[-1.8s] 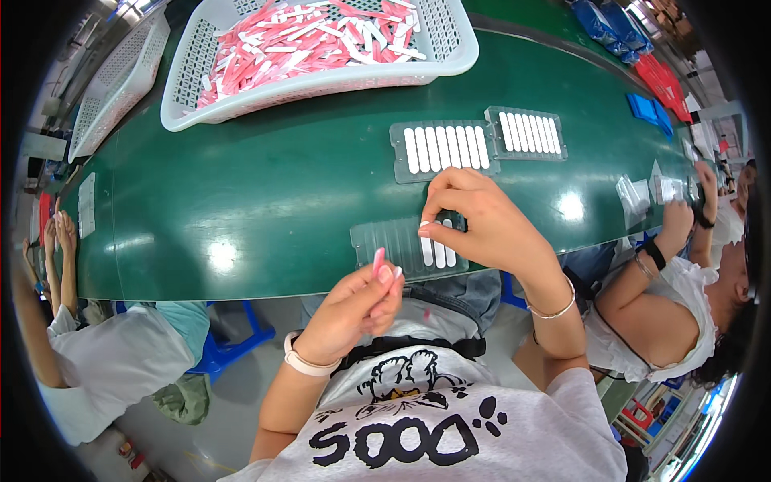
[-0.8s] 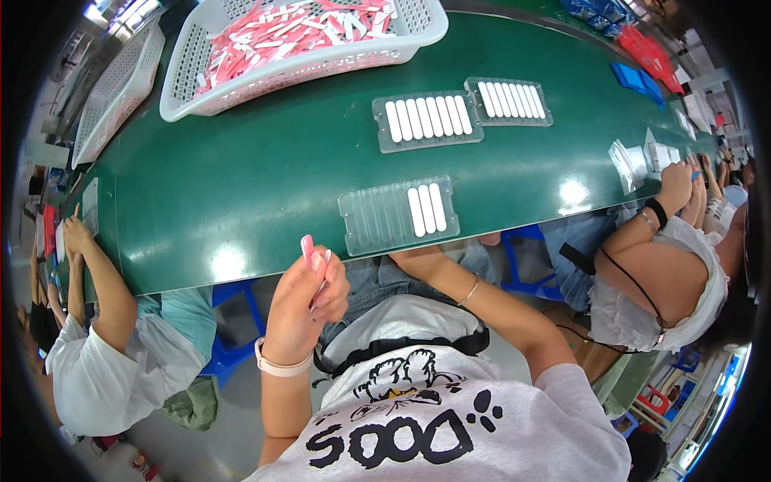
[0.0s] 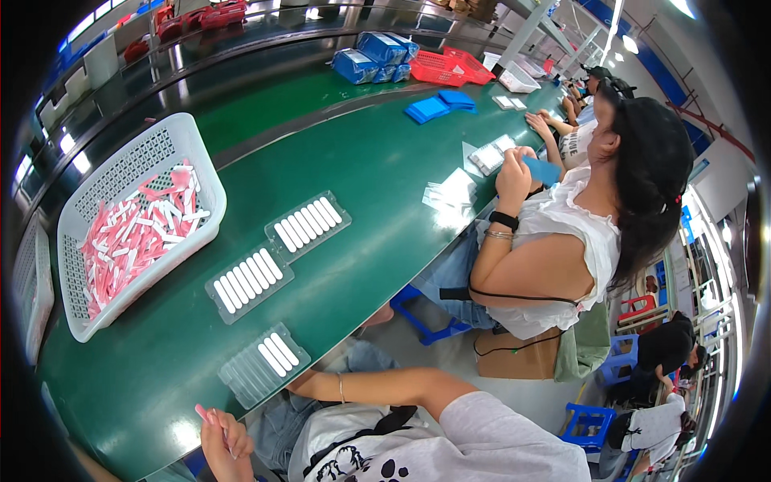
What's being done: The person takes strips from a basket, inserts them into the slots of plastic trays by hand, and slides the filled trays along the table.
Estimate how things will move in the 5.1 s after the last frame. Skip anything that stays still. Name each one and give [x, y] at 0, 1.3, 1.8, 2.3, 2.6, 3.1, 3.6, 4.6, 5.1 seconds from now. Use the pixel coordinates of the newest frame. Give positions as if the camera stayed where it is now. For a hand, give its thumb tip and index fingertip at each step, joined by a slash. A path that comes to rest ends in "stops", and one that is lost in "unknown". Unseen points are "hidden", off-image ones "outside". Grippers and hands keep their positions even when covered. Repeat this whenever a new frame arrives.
bunch of pink and white strips: [212, 422] [258, 395] [248, 393] [240, 405] [257, 408] [259, 405] [244, 397] [256, 426] [243, 428]
pink and white strip: hidden [282, 405] [269, 377] [271, 365] stops
pink and white strip: hidden hidden hidden hidden hidden [258, 391] [260, 373] stops
pink and white strip: hidden hidden hidden hidden hidden hidden [241, 394] [252, 372] [245, 376]
left hand: [208, 414]/[224, 425] [260, 394]/[278, 409] [251, 388]/[263, 394] [230, 393]/[255, 406] [246, 396]/[280, 413] [253, 398]/[274, 408] [238, 403]/[253, 415] [256, 417]/[256, 417] [210, 400]/[245, 429]
right hand: [290, 357]/[286, 346] [300, 406]/[288, 402] [285, 375]/[273, 370] [301, 386]/[279, 374] [285, 371]/[264, 358] [261, 375]/[251, 366] [263, 362]/[260, 356] [262, 366]/[264, 361] [252, 410]/[237, 397]

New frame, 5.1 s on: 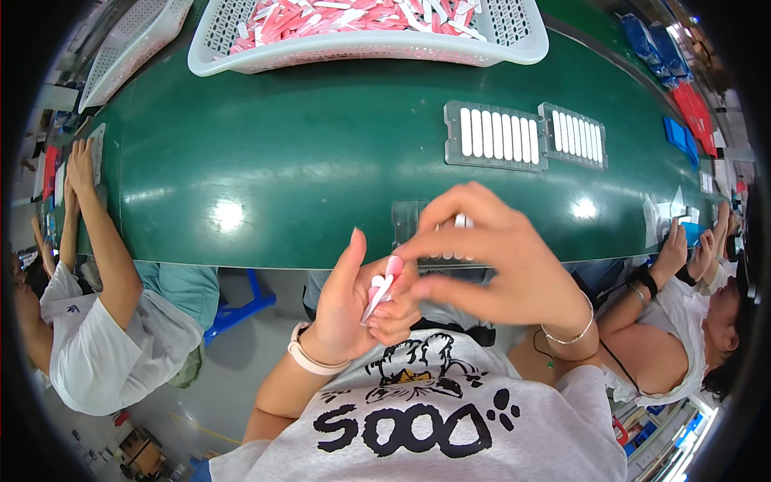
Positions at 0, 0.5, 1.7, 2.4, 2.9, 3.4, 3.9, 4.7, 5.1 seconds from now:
bunch of pink and white strips: [382, 288] [370, 272] [425, 287] [364, 269] [377, 300] [380, 265] [417, 281] [368, 271] [365, 276]
pink and white strip: hidden [421, 256] [447, 208] [429, 226] [426, 225] [423, 225] [423, 225] [426, 234] [427, 237]
pink and white strip: hidden hidden hidden hidden [390, 271] [413, 238] [411, 234] [423, 236] [424, 239]
left hand: [360, 229]/[385, 292] [390, 254]/[404, 283] [427, 282]/[438, 251] [381, 282]/[393, 271] [382, 267]/[411, 278] [375, 248]/[393, 279] [406, 285]/[392, 282] [366, 273]/[365, 268] [360, 277]/[361, 279]
right hand: [425, 280]/[422, 255] [444, 249]/[446, 246] [464, 197]/[471, 192] [437, 214]/[441, 200] [404, 270]/[406, 254] [443, 219]/[444, 212] [417, 220]/[424, 198] [434, 280]/[441, 238] [459, 279]/[467, 239]

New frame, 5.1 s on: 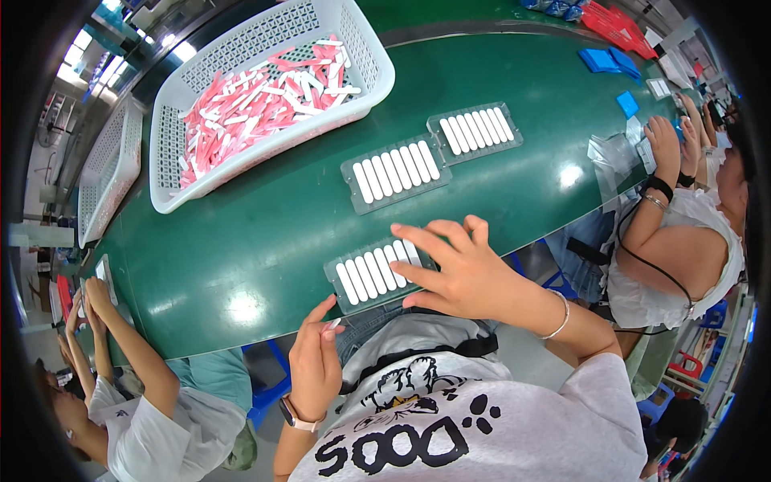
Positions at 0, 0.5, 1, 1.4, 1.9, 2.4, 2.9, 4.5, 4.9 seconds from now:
clear plastic slotted tray: [379, 270] [320, 281] [393, 151] stops
clear tray filled with white strips: [395, 171] [395, 171] [402, 179] [474, 135] stops
clear tray filled with white strips: [476, 131] [476, 131] [476, 131] [523, 119] [550, 133] stops
clear plastic slotted tray: hidden hidden hidden hidden hidden hidden hidden [485, 167] [437, 244]
bunch of pink and white strips: [333, 325] [263, 322] hidden hidden hidden [377, 207] [353, 218] [306, 258] [379, 259]
pink and white strip: [394, 266] hidden hidden hidden hidden [397, 133] stops
pink and white strip: [384, 270] hidden hidden hidden hidden [395, 141] stops
pink and white strip: [375, 274] hidden hidden hidden hidden [392, 149] stops
pink and white strip: [365, 277] hidden hidden hidden hidden [389, 158] stops
pink and white strip: [355, 281] hidden hidden hidden hidden [386, 167] stops
pink and white strip: [346, 284] hidden hidden hidden hidden [384, 175] stops
left hand: [327, 327]/[332, 328] [253, 317]/[267, 311] [255, 263]/[269, 259] [311, 209]/[321, 214] [337, 235]/[344, 235] [373, 210]/[385, 232] [353, 217]/[371, 231] [304, 244]/[323, 245] [369, 256]/[391, 265]
right hand: [412, 303]/[402, 268] [348, 298]/[306, 247] [373, 226]/[355, 182] [497, 171]/[486, 104] [506, 164]/[484, 115] [596, 139]/[597, 131] [606, 133]/[607, 109] [515, 185]/[494, 102] [427, 274]/[412, 228]

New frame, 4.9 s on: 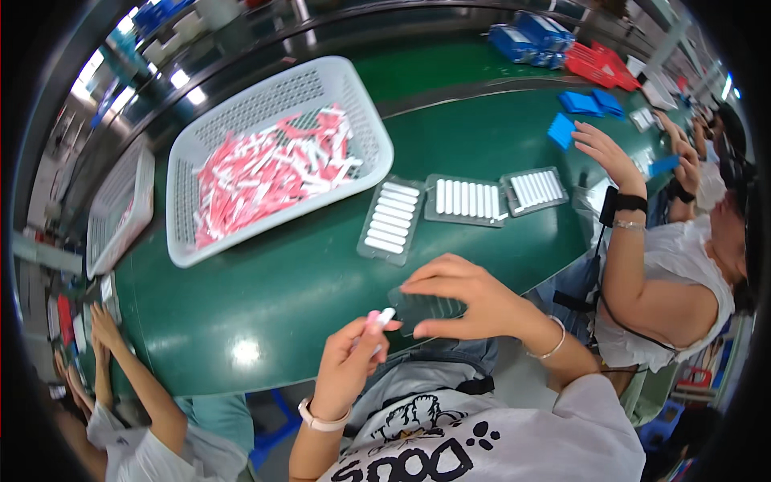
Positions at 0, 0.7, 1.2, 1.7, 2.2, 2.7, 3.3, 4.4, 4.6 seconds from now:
clear plastic slotted tray: [431, 308] [431, 301] [407, 309] stops
bunch of pink and white strips: [379, 323] [437, 344] [401, 357] [397, 351] [395, 369] [376, 371] [398, 375] [373, 371] [386, 375]
pink and white strip: hidden [505, 301] [481, 286] [438, 281] [424, 293] stops
pink and white strip: hidden hidden hidden hidden [397, 351] [429, 303] hidden [416, 311] [416, 311]
pink and white strip: hidden hidden hidden hidden hidden hidden [410, 344] [411, 308] [411, 308]
left hand: [370, 321]/[391, 328] [427, 349]/[434, 341] [397, 361]/[399, 356] [392, 343]/[418, 342] [411, 351]/[427, 353] [374, 339]/[396, 356] [395, 339]/[415, 362] [378, 344]/[392, 329] [391, 341]/[408, 330]
right hand: [423, 336]/[408, 296] [506, 319]/[507, 314] [480, 297]/[475, 292] [449, 284]/[441, 270] [422, 338]/[418, 326] [446, 326]/[446, 317] [419, 339]/[416, 334] [449, 324]/[449, 306] [429, 352]/[420, 337]

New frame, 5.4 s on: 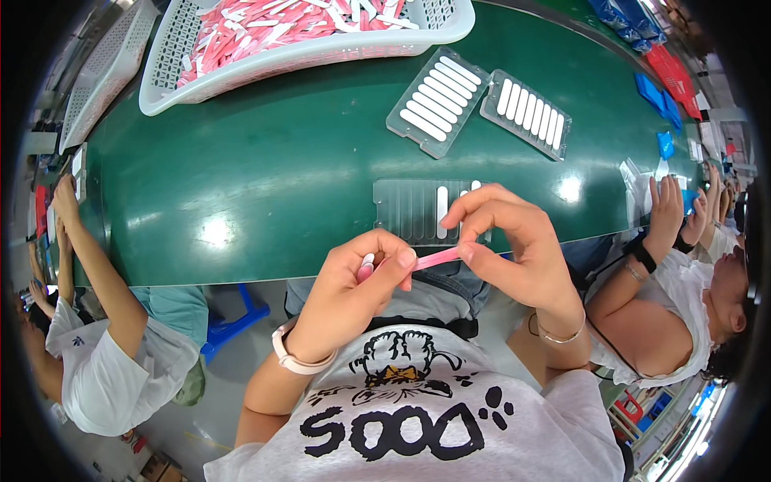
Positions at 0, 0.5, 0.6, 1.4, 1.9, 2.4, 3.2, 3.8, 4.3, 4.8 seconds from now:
bunch of pink and white strips: [366, 269] [383, 286] [380, 290] [400, 292] [369, 271] [372, 251] [382, 261] [358, 284] [367, 287] [355, 296]
pink and white strip: [438, 258] [456, 219] [453, 212] [453, 203] stops
pink and white strip: hidden hidden hidden [405, 294] [432, 263] [433, 234] [430, 208] stops
pink and white strip: hidden hidden hidden hidden hidden hidden [387, 252] [422, 215] stops
pink and white strip: hidden hidden hidden hidden hidden hidden hidden hidden [396, 266] [409, 212]
left hand: [403, 251]/[407, 266] [394, 273]/[418, 240] [395, 275]/[416, 239] [403, 252]/[404, 215] [393, 254]/[406, 261] [390, 236]/[404, 244] [384, 256]/[420, 266] [369, 277]/[391, 223] [398, 278]/[408, 298] [366, 269]/[403, 270]
right hand: [463, 256]/[467, 250] [461, 204]/[467, 196] [454, 203]/[462, 183] [427, 302]/[417, 277] [467, 260]/[469, 253] [459, 239]/[460, 217] [422, 250]/[412, 233] [436, 253]/[429, 237] [415, 268]/[402, 248] [418, 194]/[422, 185]

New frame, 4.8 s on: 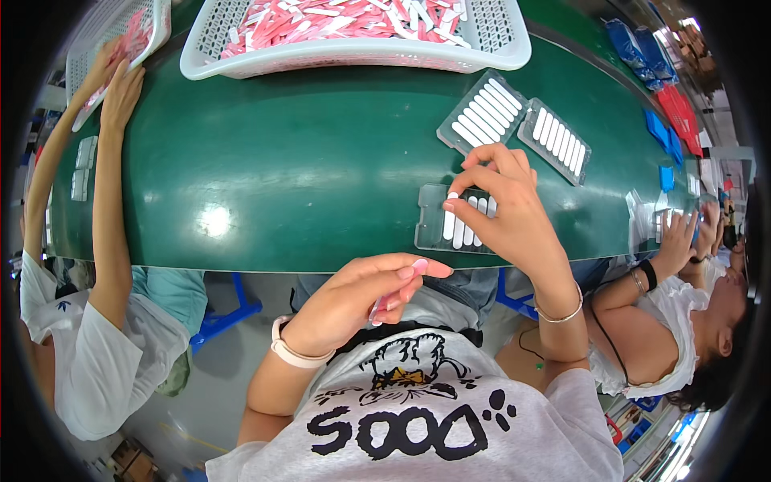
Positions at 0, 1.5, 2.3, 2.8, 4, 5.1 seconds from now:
pink and white strip: [512, 209] [512, 209] [512, 209] [512, 209] [506, 215] [498, 233]
pink and white strip: [502, 215] [502, 215] [502, 215] [502, 215] [495, 223] [488, 233]
pink and white strip: [492, 213] [492, 213] [492, 213] [492, 213] [485, 217] [479, 227]
pink and white strip: [449, 217] [430, 211] [430, 211] [430, 211] [427, 215] [425, 215]
pink and white strip: hidden [463, 216] [459, 218] [478, 219] [440, 224] [437, 218]
left hand: [411, 266]/[443, 271] [412, 258]/[427, 225] [434, 260]/[443, 232] [435, 258]/[448, 228] [432, 216]/[414, 194] [468, 266]/[483, 228]
right hand: [460, 201]/[466, 193] [465, 233]/[475, 217] [467, 252]/[466, 234] [489, 238]/[490, 220] [444, 263]/[463, 230] [486, 268]/[508, 223]

